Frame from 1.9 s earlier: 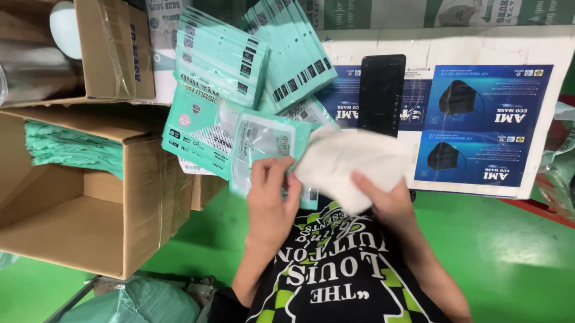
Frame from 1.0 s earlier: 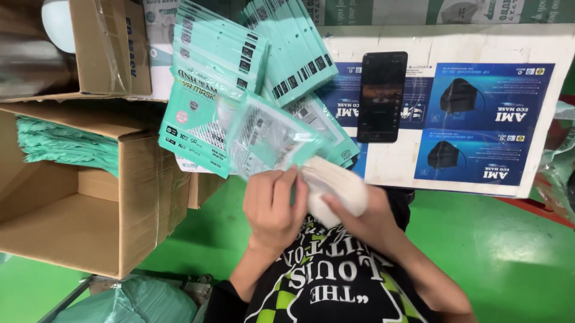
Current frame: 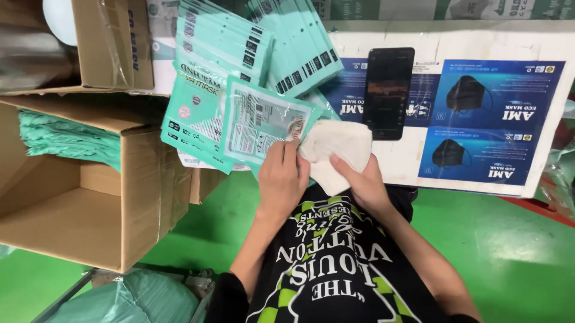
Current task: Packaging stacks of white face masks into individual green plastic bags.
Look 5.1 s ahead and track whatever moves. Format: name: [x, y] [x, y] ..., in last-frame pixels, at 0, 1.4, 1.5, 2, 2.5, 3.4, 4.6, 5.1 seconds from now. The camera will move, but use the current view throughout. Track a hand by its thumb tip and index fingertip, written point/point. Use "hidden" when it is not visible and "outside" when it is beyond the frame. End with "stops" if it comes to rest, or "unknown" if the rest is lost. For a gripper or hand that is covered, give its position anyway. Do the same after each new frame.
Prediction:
stack of white face masks: [334, 153] [305, 149] [298, 145] hidden hidden hidden [259, 66] hidden
green plastic mask bag: [267, 126] [306, 149] [306, 151] [327, 193] [340, 201] [329, 210] [259, 51] hidden
left hand: [301, 160]/[296, 141] [325, 191]/[330, 174] [325, 191]/[321, 168] [343, 215]/[344, 208] [340, 226]/[340, 223] [327, 228]/[328, 223] [275, 112]/[270, 98] [317, 157]/[307, 127]
right hand: [331, 162]/[328, 147] [313, 160]/[322, 140] [323, 165]/[327, 144] [353, 211]/[357, 201] [357, 234]/[363, 238] [367, 215]/[378, 209] [450, 150]/[495, 123] unknown

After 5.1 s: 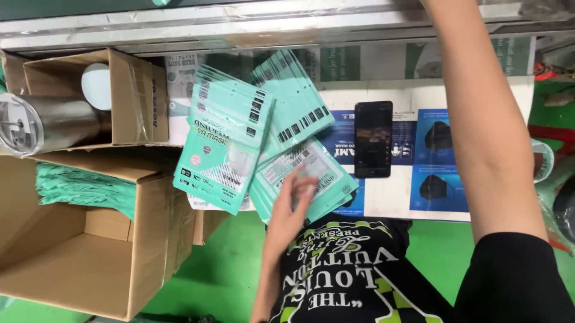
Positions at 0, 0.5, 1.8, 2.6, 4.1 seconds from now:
stack of white face masks: hidden hidden [296, 201] [286, 188] [376, 236]
green plastic mask bag: [303, 179] [303, 179] [303, 179] [303, 179] [323, 175]
left hand: [311, 188]/[302, 163] [303, 174]/[289, 138] [299, 199]/[286, 162] [298, 200]/[272, 155] [324, 216]/[328, 197]

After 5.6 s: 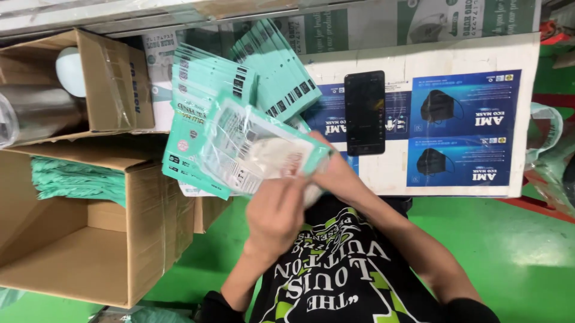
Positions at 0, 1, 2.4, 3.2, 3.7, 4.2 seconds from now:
stack of white face masks: [283, 166] hidden hidden hidden [241, 68] hidden
green plastic mask bag: [261, 151] [299, 208] [314, 220] [333, 214] [229, 69] hidden
left hand: [301, 189]/[305, 177] [296, 215]/[298, 206] [309, 233]/[310, 230] [283, 219]/[277, 212] [220, 93]/[196, 76] [295, 124]/[278, 99]
right hand: [294, 171]/[300, 153] [332, 217]/[323, 192] [353, 223]/[361, 223] [376, 213]/[400, 206] unknown

